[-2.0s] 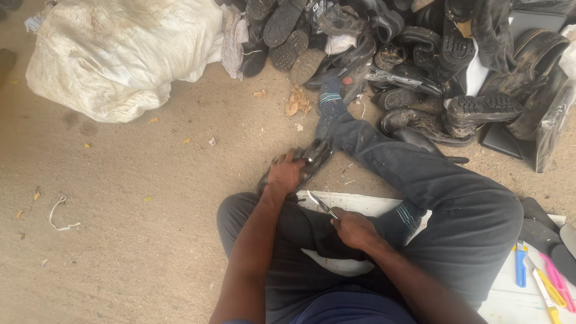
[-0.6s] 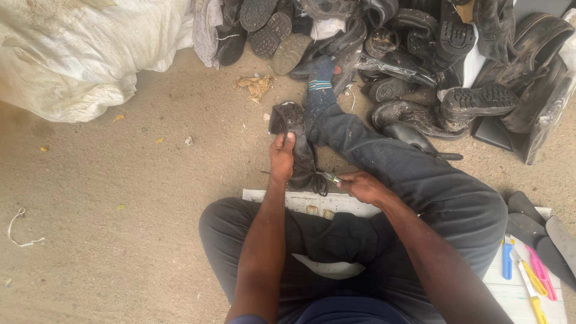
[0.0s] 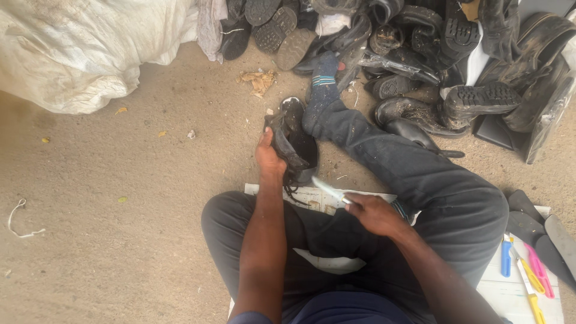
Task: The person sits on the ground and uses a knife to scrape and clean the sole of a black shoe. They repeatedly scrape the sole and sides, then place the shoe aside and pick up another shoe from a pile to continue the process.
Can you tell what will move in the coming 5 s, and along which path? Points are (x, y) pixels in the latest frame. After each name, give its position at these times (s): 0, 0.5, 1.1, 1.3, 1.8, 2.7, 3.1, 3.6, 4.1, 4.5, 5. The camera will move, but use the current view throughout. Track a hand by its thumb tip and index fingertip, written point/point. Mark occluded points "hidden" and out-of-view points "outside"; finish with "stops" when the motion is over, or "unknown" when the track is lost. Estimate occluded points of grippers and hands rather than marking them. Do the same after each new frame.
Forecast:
knife with steel blade: (335, 193) (326, 169) (325, 169) (327, 175) (312, 185) (291, 180) (296, 189) (291, 143) (301, 139) (276, 118) (288, 134)
black lace-up shoe with stitched sole: (295, 142) (293, 138) (294, 136) (293, 135) (288, 135) (288, 131) (289, 130) (290, 129) (287, 135) (288, 134) (290, 130)
left hand: (268, 130)/(274, 124) (266, 124)/(273, 119) (267, 121)/(275, 117) (268, 121)/(275, 117) (256, 121)/(266, 115) (249, 129)/(233, 112) (305, 144)/(283, 142) (249, 135)/(244, 118) (275, 123)/(265, 128) stops
right hand: (345, 207)/(343, 199) (335, 178)/(332, 175) (334, 180)/(334, 185) (332, 183)/(332, 187) (315, 195)/(318, 198) (299, 201)/(303, 187) (305, 210)/(305, 191) (290, 151)/(291, 140) (299, 142)/(300, 126) (289, 137)/(288, 126) (294, 145)/(293, 135)

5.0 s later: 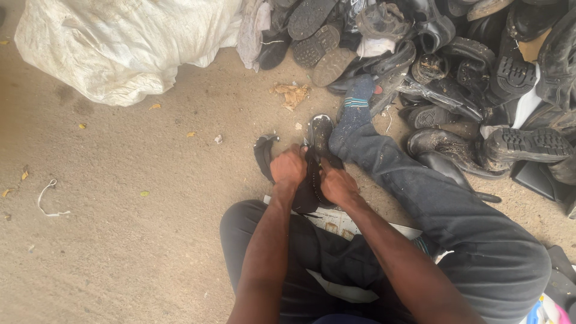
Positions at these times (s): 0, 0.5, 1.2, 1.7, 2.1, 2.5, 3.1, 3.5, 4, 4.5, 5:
knife with steel blade: (318, 159) (314, 167) (356, 220) (338, 193) (331, 186) (350, 191) (345, 187) (343, 185) (359, 179) (325, 203) (345, 189)
black lace-up shoe with stitched sole: (320, 158) (324, 155) (326, 162) (326, 162) (326, 162) (326, 162) (326, 162) (310, 154) outside hidden hidden
black shoe upper with laces: hidden hidden (253, 198) (277, 160) (292, 152) (243, 154) hidden hidden hidden hidden hidden
black strap shoe with stitched sole: (448, 171) (448, 171) (448, 171) (448, 171) (448, 171) (448, 171) (448, 171) (448, 171) (448, 171) (453, 184) (312, 140)
left hand: (304, 147)/(297, 154) (298, 148)/(291, 156) (234, 183)/(234, 184) (313, 164)/(305, 149) (302, 176)/(304, 152) (242, 173)/(239, 167) (523, 200)/(523, 168) (301, 175)/(296, 183) (62, 30)/(71, 40) (437, 175)/(435, 165) (304, 163)/(301, 167)
right hand: (322, 173)/(322, 161) (318, 177)/(318, 165) (371, 232)/(364, 219) (345, 204)/(343, 191) (341, 199)/(337, 187) (359, 206)/(357, 194) (356, 208)/(354, 199) (355, 203)/(352, 193) (366, 197)/(367, 183) (337, 230)/(342, 214) (355, 206)/(355, 197)

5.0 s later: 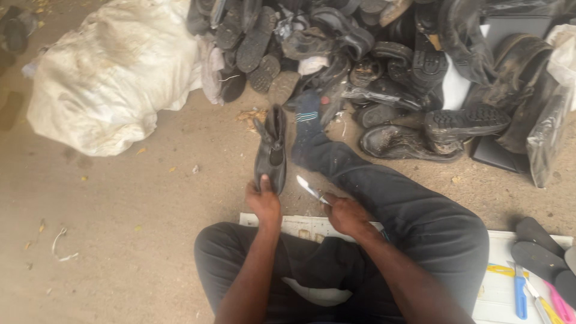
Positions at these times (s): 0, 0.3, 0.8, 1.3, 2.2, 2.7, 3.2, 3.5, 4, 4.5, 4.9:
knife with steel blade: (312, 192) (330, 183) (331, 185) (319, 189) (300, 190) (304, 198) (295, 194) (288, 201) (281, 207) (300, 209) (308, 200)
black strap shoe with stitched sole: (271, 151) (283, 175) (287, 174) (287, 171) (288, 174) (287, 174) (286, 172) (288, 173) (286, 173) (293, 174) (300, 177)
left hand: (266, 173)/(267, 178) (305, 203)/(299, 206) (278, 176)/(268, 163) (289, 178)/(281, 177) (288, 182)/(284, 182) (286, 180)/(282, 179) (287, 180)/(282, 178) (285, 178)/(281, 176) (281, 174)/(277, 176) (287, 190)/(282, 189) (299, 191)/(297, 188)
right hand: (323, 206)/(325, 198) (337, 196)/(339, 185) (339, 201)/(342, 189) (328, 207)/(330, 193) (311, 210)/(314, 193) (309, 213)/(311, 200) (300, 206)/(300, 197) (290, 208)/(293, 201) (283, 219)/(282, 219) (297, 216)/(299, 208) (309, 205)/(305, 204)

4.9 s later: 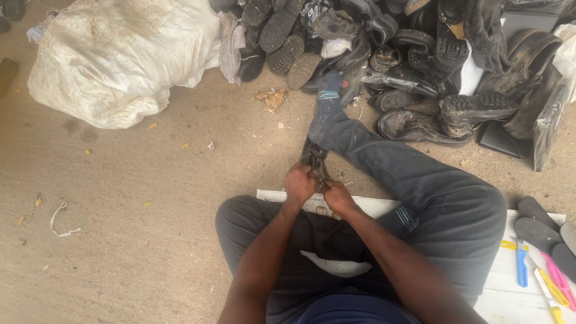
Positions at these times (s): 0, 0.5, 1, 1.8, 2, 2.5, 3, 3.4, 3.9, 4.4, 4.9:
knife with steel blade: (321, 182) (320, 200) (320, 202) (328, 213) (346, 213) (345, 168) (329, 184) (329, 184) (331, 165) (328, 176) (328, 177)
black strap shoe with stitched sole: (313, 160) (317, 167) (321, 167) (322, 169) (326, 170) (298, 170) (298, 170) (302, 170) (309, 168) stops
left hand: (313, 173)/(310, 170) (314, 165)/(316, 166) (309, 163)/(312, 161) (320, 191)/(318, 188) (331, 200)/(330, 196) (329, 156)/(326, 150) (321, 151)/(319, 147) (311, 144)/(309, 143) (313, 146)/(311, 142) (311, 149)/(308, 144) (305, 145)/(304, 142)
right hand: (322, 187)/(317, 186) (319, 212)/(316, 215) (317, 214)/(312, 214) (328, 224)/(325, 224) (348, 223)/(351, 223) (350, 178)/(347, 181) (330, 192)/(329, 193) (329, 195)/(331, 192) (331, 173)/(332, 171) (330, 186)/(332, 183) (330, 189)/(333, 192)

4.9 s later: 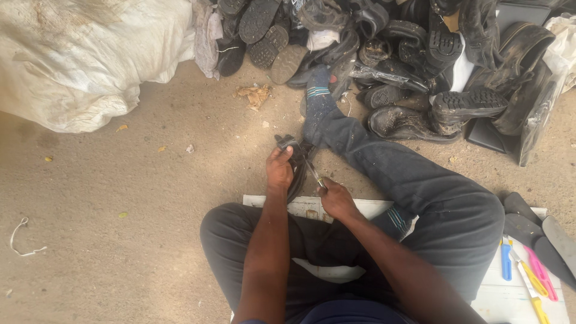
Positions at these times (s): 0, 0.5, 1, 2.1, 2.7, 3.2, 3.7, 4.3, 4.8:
knife with steel blade: (316, 176) (313, 192) (315, 175) (314, 202) (315, 184) (304, 188) (321, 216) (316, 174) (324, 186)
black strap shoe with stitched sole: (294, 168) (295, 168) (298, 154) (309, 168) (308, 169) (308, 166) (308, 171) stops
black shoe upper with strap: hidden hidden hidden hidden (276, 154) (272, 161) (246, 186) (279, 155) (208, 156)
left hand: (291, 144)/(290, 140) (283, 140)/(283, 137) (307, 175)/(302, 169) (301, 166)/(303, 161) (295, 169)/(287, 166) (286, 170)/(279, 170) (256, 193)/(247, 189) (302, 170)/(289, 165) (219, 176)/(205, 171)
right hand: (319, 188)/(321, 191) (316, 204)/(319, 195) (319, 185)/(319, 182) (314, 215)/(311, 216) (317, 199)/(319, 182) (309, 195)/(307, 185) (335, 222)/(327, 217) (328, 189)/(324, 179) (333, 202)/(332, 196)

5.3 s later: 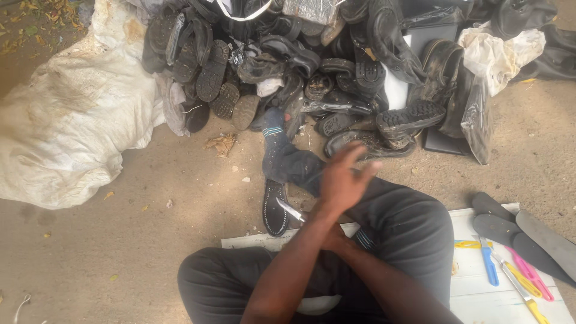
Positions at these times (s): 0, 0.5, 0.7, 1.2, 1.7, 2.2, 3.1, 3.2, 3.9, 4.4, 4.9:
knife with steel blade: (292, 211) (298, 191) (303, 192) (292, 222) (289, 204) (299, 201) (294, 205) (296, 204) (268, 197) (272, 204) (263, 204)
black strap shoe with stitched sole: (275, 205) (266, 206) (151, 180) hidden hidden hidden hidden hidden hidden hidden hidden
dusty black leather shoe: (280, 102) (280, 102) (280, 102) (283, 103) (237, 153) (222, 180) (248, 192) (253, 195) (248, 200) stops
left hand: (375, 169)/(360, 152) (255, 213)/(258, 221) (123, 195)/(124, 198) (287, 109)/(278, 106) (210, 147)/(210, 144) (245, 188)/(226, 191) (253, 195)/(250, 186) (259, 197)/(259, 190) (259, 200)/(257, 195) (258, 202)/(256, 195) (257, 196)/(253, 193)
right hand: (304, 224)/(302, 213) (306, 208)/(307, 194) (312, 212)/(314, 200) (300, 232)/(298, 224) (299, 221)/(300, 210) (306, 215)/(307, 204) (304, 221)/(305, 207) (305, 221)/(308, 208) (272, 204)/(272, 195) (280, 213)/(282, 206) (271, 216)/(271, 212)

